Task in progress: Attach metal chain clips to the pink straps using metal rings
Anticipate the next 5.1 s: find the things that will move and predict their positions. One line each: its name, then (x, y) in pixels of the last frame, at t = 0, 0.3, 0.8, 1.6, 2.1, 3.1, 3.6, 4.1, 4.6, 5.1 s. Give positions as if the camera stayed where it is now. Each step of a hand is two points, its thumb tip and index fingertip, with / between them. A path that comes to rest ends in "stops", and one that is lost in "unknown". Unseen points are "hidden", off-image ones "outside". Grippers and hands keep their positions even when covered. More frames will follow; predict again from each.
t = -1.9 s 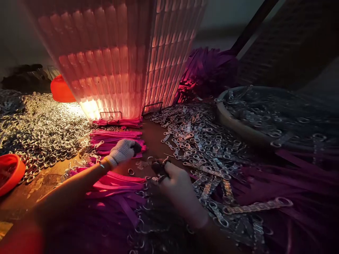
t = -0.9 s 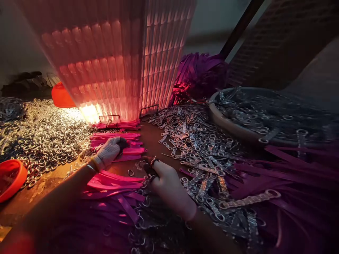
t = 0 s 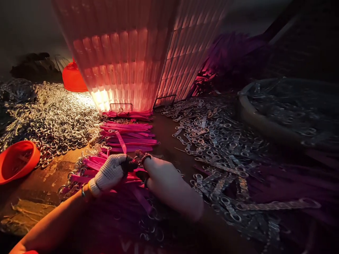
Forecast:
pink strap: (122, 143) (124, 145) (133, 153) hidden hidden hidden hidden hidden hidden hidden
pink strap: hidden hidden hidden hidden hidden hidden (140, 148) (129, 151) (112, 157) (118, 169)
metal chain clip: (139, 163) (140, 166) (169, 175) hidden hidden hidden hidden hidden hidden hidden
metal chain clip: hidden hidden hidden (160, 167) (145, 173) (151, 178) (165, 166) (168, 164) (162, 182) (154, 183)
handful of metal rings: hidden hidden hidden (133, 177) (134, 184) (136, 184) hidden hidden hidden hidden
left hand: (133, 163)/(132, 172) (134, 169)/(134, 176) (98, 155)/(102, 149) (142, 161)/(147, 159) (139, 161)/(146, 167) (149, 175)/(145, 180) (135, 140)/(133, 140) unknown
right hand: (151, 171)/(143, 166) (145, 173)/(144, 171) (183, 177)/(175, 173) (166, 170)/(155, 156) (150, 175)/(139, 161) (159, 183)/(154, 182) (166, 166)/(164, 168) (168, 161)/(162, 161) (164, 179)/(156, 169) (170, 196)/(163, 199)

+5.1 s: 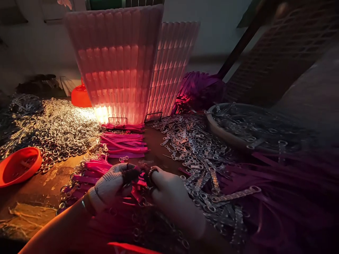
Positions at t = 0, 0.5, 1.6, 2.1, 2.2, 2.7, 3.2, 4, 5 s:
pink strap: (118, 162) (126, 161) (128, 163) hidden hidden hidden hidden hidden hidden
metal chain clip: hidden hidden hidden hidden hidden hidden (185, 194) (145, 195) (141, 157)
left hand: (140, 169)/(137, 179) (138, 177)/(136, 185) (113, 158)/(113, 160) (95, 210)/(106, 205) (94, 216)/(108, 209) (104, 220)/(114, 209) (112, 212)/(114, 209) (143, 190)/(138, 196) (134, 145)/(134, 153)

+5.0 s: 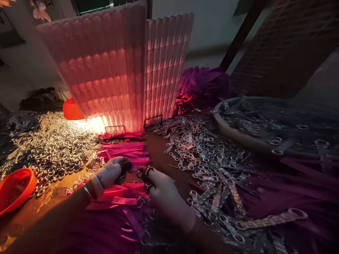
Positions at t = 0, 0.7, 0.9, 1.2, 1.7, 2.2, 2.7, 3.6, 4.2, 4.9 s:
pink strap: (110, 155) (113, 167) (112, 167) (111, 168) (117, 179) hidden hidden hidden hidden hidden
metal chain clip: (141, 174) (132, 185) (132, 188) (131, 191) (163, 190) hidden hidden hidden hidden hidden
handful of metal rings: hidden hidden hidden hidden hidden (130, 181) (132, 197) (130, 196) (128, 196) hidden
left hand: (131, 162)/(131, 171) (129, 188)/(129, 196) (127, 189)/(127, 197) (124, 192)/(126, 198) unknown
right hand: (151, 182)/(141, 179) (144, 194)/(137, 191) (140, 196)/(136, 191) (136, 200)/(135, 196) (191, 197)/(183, 190) (210, 225)/(197, 219) unknown

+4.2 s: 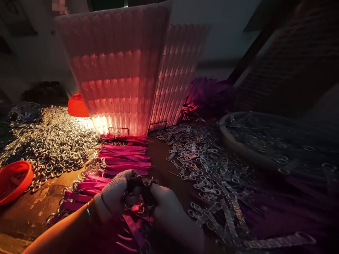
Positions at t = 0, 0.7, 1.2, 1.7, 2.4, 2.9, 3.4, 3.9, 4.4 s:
pink strap: hidden (134, 145) (113, 163) (113, 171) (114, 170) (121, 181) hidden hidden hidden
metal chain clip: (145, 194) (136, 190) (131, 187) (134, 192) (133, 196) (158, 189) hidden hidden hidden
metal chain clip: hidden hidden hidden hidden hidden hidden (219, 204) (136, 192) (137, 191)
handful of metal rings: (130, 200) hidden hidden hidden hidden (88, 178) (130, 193) hidden hidden
left hand: (143, 181)/(138, 184) (154, 142)/(152, 141) (126, 178)/(121, 189) (130, 195)/(130, 204) (126, 198)/(129, 203) (98, 167)/(102, 165) (136, 182)/(142, 177) (138, 203)/(143, 189) (129, 195)/(130, 200)

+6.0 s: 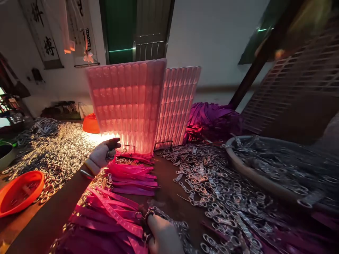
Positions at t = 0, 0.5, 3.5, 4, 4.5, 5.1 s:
pink strap: (127, 164) (125, 189) hidden hidden hidden hidden
metal chain clip: (145, 214) (136, 214) hidden hidden hidden hidden
metal chain clip: hidden hidden outside (145, 234) (135, 222) (133, 216)
handful of metal rings: hidden hidden (127, 213) (129, 229) (125, 241) (113, 237)
left hand: (120, 146)/(121, 143) (129, 205)/(126, 221) (124, 198)/(129, 195) (134, 224)/(134, 211) (122, 211)/(131, 213) (105, 210)/(121, 205)
right hand: (154, 232)/(143, 222) (147, 224)/(138, 220) outside (148, 239)/(136, 216) (140, 227)/(125, 207) (132, 212)/(126, 200)

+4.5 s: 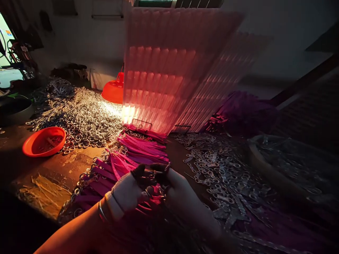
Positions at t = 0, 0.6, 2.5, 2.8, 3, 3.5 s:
pink strap: hidden hidden (159, 156) (161, 156) (162, 155) (148, 154)
metal chain clip: (158, 180) (156, 175) (172, 172) (171, 170) (172, 169) (160, 171)
handful of metal rings: (148, 190) (137, 187) hidden hidden hidden hidden
left hand: (146, 170)/(154, 173) (131, 166)/(143, 166) (158, 154)/(155, 153) unknown
right hand: (162, 184)/(148, 167) (155, 172)/(149, 163) (179, 180)/(170, 172) (175, 179)/(166, 171) (179, 178)/(168, 169) (170, 181)/(162, 177)

